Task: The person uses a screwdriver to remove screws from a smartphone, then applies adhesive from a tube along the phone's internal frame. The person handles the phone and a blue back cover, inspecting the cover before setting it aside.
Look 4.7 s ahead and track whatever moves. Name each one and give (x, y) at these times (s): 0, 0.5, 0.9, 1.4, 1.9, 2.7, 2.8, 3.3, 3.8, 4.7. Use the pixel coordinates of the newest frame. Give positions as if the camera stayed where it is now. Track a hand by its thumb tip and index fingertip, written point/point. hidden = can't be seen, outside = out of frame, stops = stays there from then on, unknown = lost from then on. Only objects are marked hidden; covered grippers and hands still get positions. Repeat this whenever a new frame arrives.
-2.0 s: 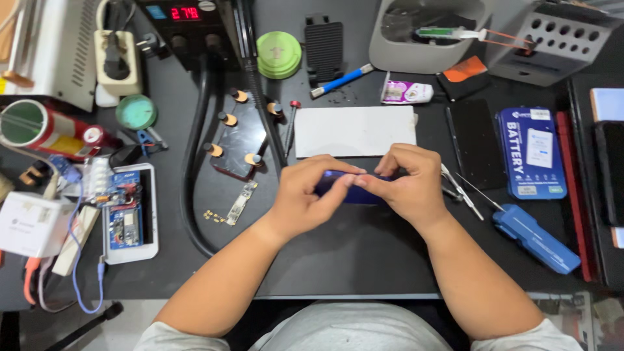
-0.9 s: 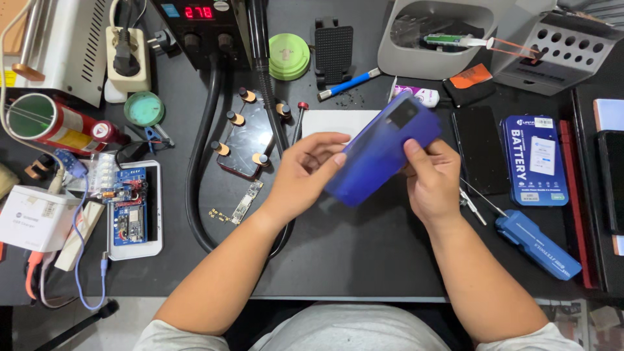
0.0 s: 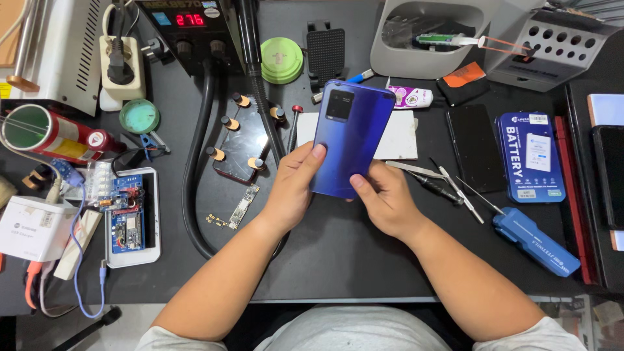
blue phone back cover: (351, 139) (346, 163) (356, 171) (351, 174) (356, 177) (348, 161) (344, 160) (336, 133) (338, 131) (369, 130)
left hand: (318, 149)/(341, 159) (317, 161)/(311, 125) (317, 165)/(292, 154) (325, 156)/(329, 152) (343, 176)/(342, 165) (325, 149)/(325, 145) (320, 142)/(320, 139) (318, 132)/(292, 103) (321, 142)/(333, 133) (298, 144)/(294, 130)
right hand: (352, 177)/(343, 167) (361, 189)/(371, 190) (367, 174)/(366, 167) (380, 163)/(368, 151) (369, 174)/(372, 168) (375, 163)/(372, 139) (369, 161)/(363, 141) (360, 152)/(373, 138) (343, 166)/(350, 142) (357, 141)/(349, 123)

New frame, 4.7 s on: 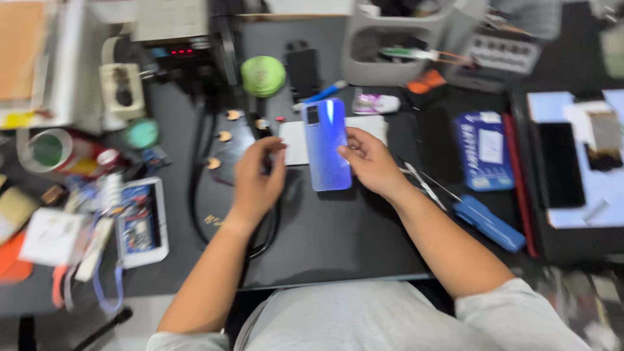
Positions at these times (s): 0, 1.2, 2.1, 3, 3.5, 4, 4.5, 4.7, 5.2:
blue phone back cover: (328, 144) (500, 130) (489, 131) (486, 139) stops
black smartphone: (437, 146) (437, 146) (437, 146) (437, 146) (440, 129) (434, 134) (437, 145) (437, 145) (436, 135)
left hand: (282, 151)/(278, 139) (298, 165)/(298, 157) (298, 167)/(298, 157) (300, 166)/(299, 158) (300, 166)/(299, 158) stops
right hand: (334, 145)/(326, 129) (514, 135)/(520, 112) (466, 157)/(490, 134) (447, 141)/(462, 146) (426, 145)/(437, 133) (418, 147)/(434, 142) (446, 202)/(445, 192) (440, 205)/(444, 193) (430, 160)/(442, 135)

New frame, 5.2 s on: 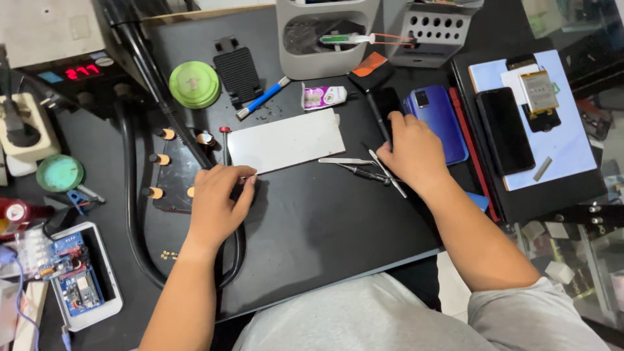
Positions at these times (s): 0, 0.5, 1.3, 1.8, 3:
black smartphone: (389, 119) (396, 117) (269, 172) (263, 164) (268, 173)
left hand: (254, 180)/(253, 174) (256, 181)/(255, 177) (287, 165)/(267, 139) (292, 176)/(252, 137) (269, 152)/(270, 140)
right hand: (387, 145)/(394, 118) (416, 114)/(406, 101) (283, 189)/(275, 161) (299, 179)/(294, 140) (366, 93)/(356, 64)

